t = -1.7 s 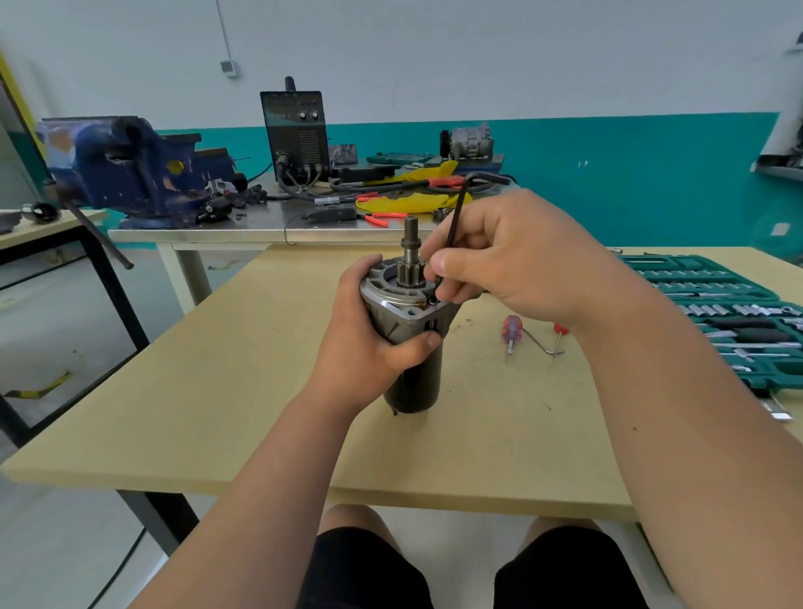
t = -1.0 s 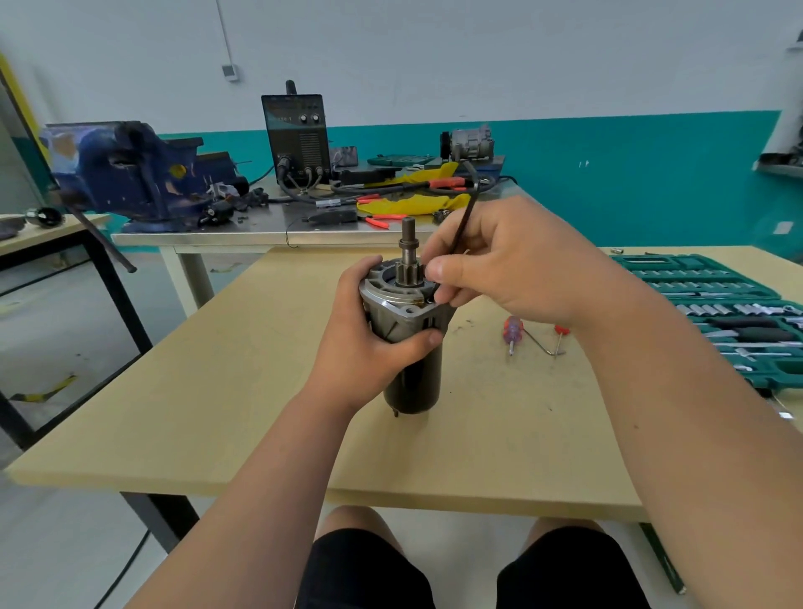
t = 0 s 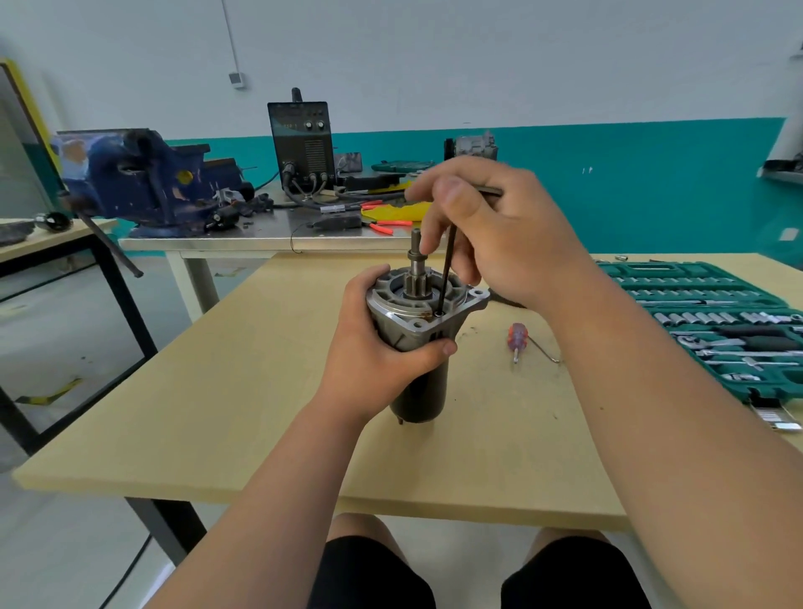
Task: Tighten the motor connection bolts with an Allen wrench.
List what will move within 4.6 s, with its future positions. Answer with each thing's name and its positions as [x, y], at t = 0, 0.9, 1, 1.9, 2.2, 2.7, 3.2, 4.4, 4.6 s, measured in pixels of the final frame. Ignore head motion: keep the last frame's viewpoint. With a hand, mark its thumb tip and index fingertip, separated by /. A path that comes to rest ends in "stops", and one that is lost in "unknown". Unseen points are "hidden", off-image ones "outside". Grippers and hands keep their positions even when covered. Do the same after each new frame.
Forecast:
black Allen wrench: [449, 250] [455, 260] [460, 262] [454, 283] [465, 265] [451, 245] [467, 268] [437, 248] [451, 265]
left hand: [454, 351]/[395, 269] [455, 360]/[398, 272] [454, 362]/[399, 273] [450, 358]/[398, 272] [448, 355]/[396, 272] [449, 357]/[395, 274] [449, 359]/[400, 273] [431, 346]/[392, 270] [440, 357]/[396, 273]
right hand: [437, 173]/[407, 189] [427, 183]/[400, 170] [429, 198]/[392, 198] [453, 164]/[409, 200] [453, 163]/[431, 187] [445, 179]/[424, 181] [453, 189]/[438, 181] [445, 193]/[398, 185] [447, 192]/[427, 199]

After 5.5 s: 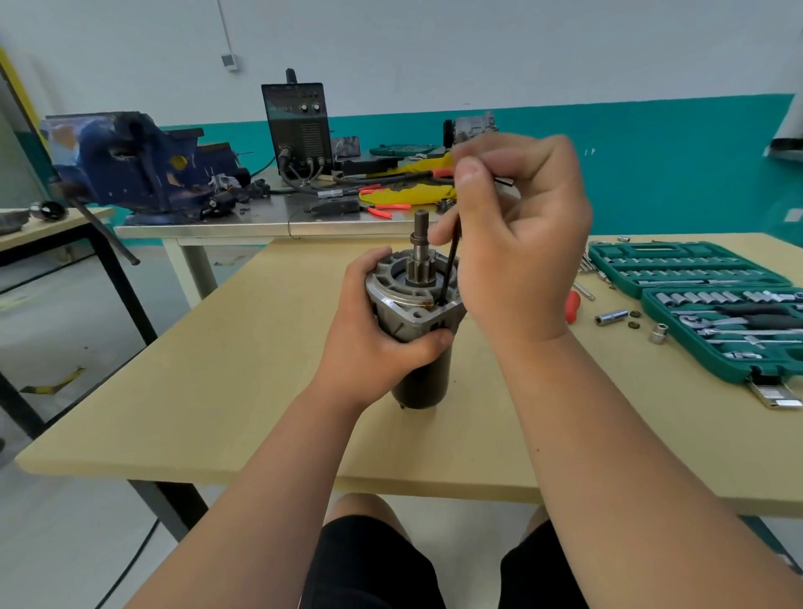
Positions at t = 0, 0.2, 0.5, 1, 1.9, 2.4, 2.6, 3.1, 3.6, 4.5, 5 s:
black Allen wrench: [454, 239] [454, 230] [445, 236] [460, 280] [472, 214] [458, 227] [450, 233] [456, 202] [468, 223] [452, 228] [439, 288]
left hand: [448, 339]/[395, 256] [446, 333]/[393, 253] [443, 338]/[396, 254] [451, 356]/[401, 264] [449, 353]/[401, 259] [445, 341]/[400, 255] [446, 341]/[399, 254] [443, 335]/[398, 251] [443, 341]/[396, 256] [445, 342]/[399, 257] [444, 350]/[400, 258]
right hand: [469, 163]/[478, 163] [479, 167]/[434, 148] [457, 162]/[419, 149] [435, 170]/[406, 173] [472, 165]/[439, 181] [459, 159]/[439, 180] [451, 162]/[434, 186] [442, 161]/[368, 172] [466, 155]/[411, 141] [446, 156]/[421, 171] [436, 164]/[406, 188]

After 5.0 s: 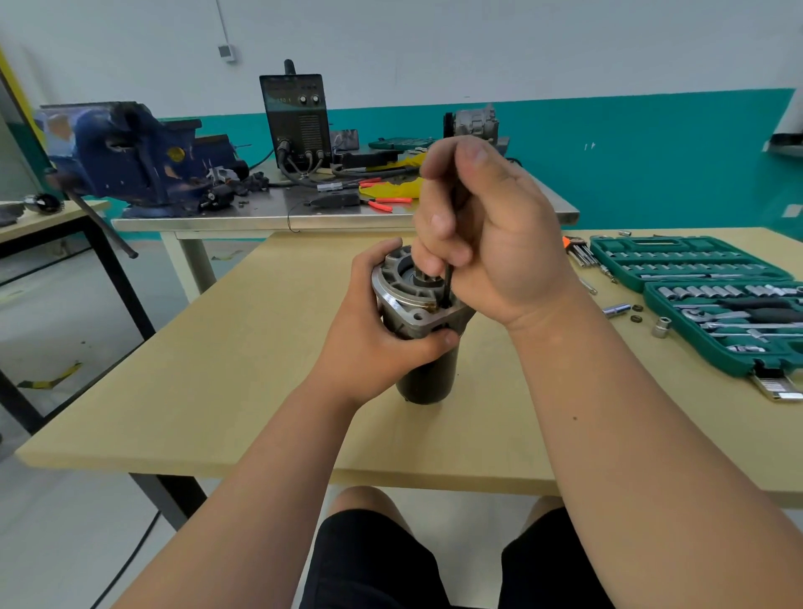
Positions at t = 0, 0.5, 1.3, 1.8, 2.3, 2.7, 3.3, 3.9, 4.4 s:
black Allen wrench: [448, 279] [489, 208] [461, 243] [469, 257] [481, 228] [481, 248] [510, 149] [455, 226] [436, 238]
left hand: [450, 342]/[405, 250] [430, 296]/[413, 265] [348, 259]/[410, 255] [373, 248]/[442, 259] [376, 247]/[451, 256] [371, 248]/[445, 257] [365, 254]/[438, 261] [352, 257]/[423, 259] [346, 261]/[414, 263]
right hand: [446, 152]/[416, 177] [498, 171]/[458, 181] [472, 109]/[470, 127] [478, 133]/[467, 157] [481, 145]/[432, 152] [488, 142]/[444, 138] [480, 135]/[437, 143] [450, 135]/[407, 122] [426, 144]/[399, 114]

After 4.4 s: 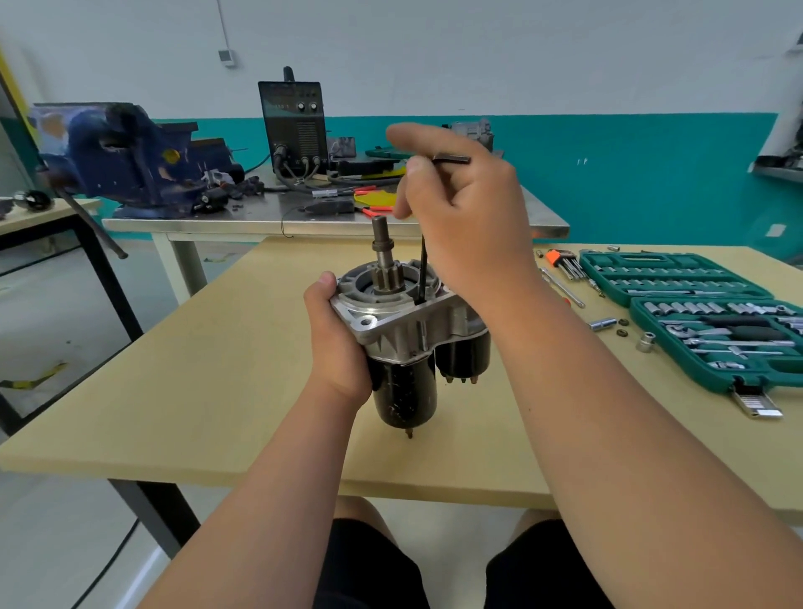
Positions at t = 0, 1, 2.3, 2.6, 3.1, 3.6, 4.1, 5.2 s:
starter motor: [405, 334] [420, 329] [366, 314] [306, 319] [255, 325] [275, 312] [383, 304] [393, 305]
black Allen wrench: [423, 251] [496, 169] [510, 370] [494, 371] [458, 374] stops
long steel bolt: [324, 365] [324, 365] [324, 365] [339, 338] [362, 294] [384, 253] [426, 193] hidden
left hand: [335, 269]/[403, 273] [361, 260]/[433, 273] [308, 247]/[374, 261] [236, 255]/[294, 256] [189, 252]/[258, 263] [197, 288]/[247, 270] [283, 243]/[279, 248] [366, 243]/[352, 276]
right hand: [417, 158]/[391, 128] [465, 154]/[445, 141] [476, 344]/[480, 341] [381, 351]/[379, 364] [310, 372]/[303, 369] [406, 263]/[386, 272] [438, 206]/[423, 208] [405, 234]/[376, 233]

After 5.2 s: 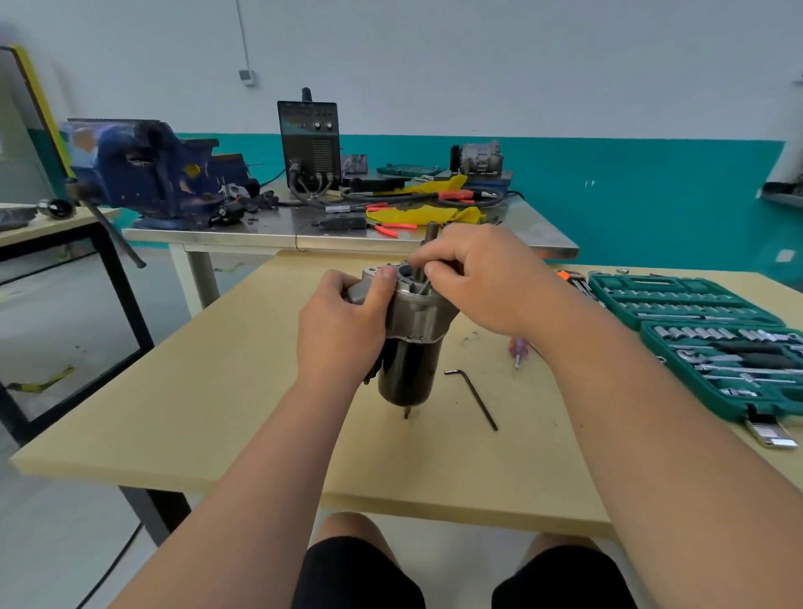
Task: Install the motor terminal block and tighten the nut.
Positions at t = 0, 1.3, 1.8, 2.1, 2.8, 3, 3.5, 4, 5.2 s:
black Allen wrench: [477, 397] [477, 397] [477, 397] [477, 397] [490, 404] [487, 371] [449, 229] [444, 233] [438, 227]
left hand: [385, 262]/[370, 294] [387, 262]/[369, 296] [393, 265]/[372, 296] [408, 304]/[377, 288] [423, 326]/[374, 284] [418, 326]/[371, 285] [423, 328]/[373, 288] [418, 328]/[372, 288] [431, 327]/[381, 286]
right hand: [424, 255]/[395, 253] [415, 272]/[406, 273] [420, 283]/[409, 293] [427, 282]/[413, 278] [487, 387]/[499, 391] [490, 372]/[496, 379] [447, 230]/[432, 232] [444, 227]/[428, 227] [431, 242]/[428, 247]

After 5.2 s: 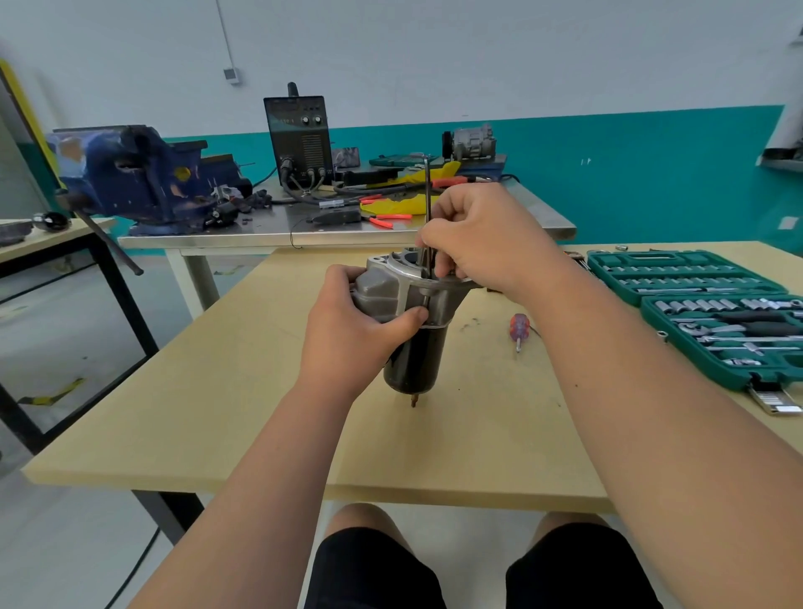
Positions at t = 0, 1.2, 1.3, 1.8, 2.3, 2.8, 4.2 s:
black Allen wrench: [428, 213] [442, 216] [441, 215] [440, 219] [437, 220] [463, 227] [427, 225]
right hand: [423, 230]/[419, 235] [415, 224]/[439, 239] [412, 222]/[438, 235] [424, 214]/[419, 219] [432, 162]/[411, 147] [454, 156]/[420, 164] [434, 148]/[450, 162]

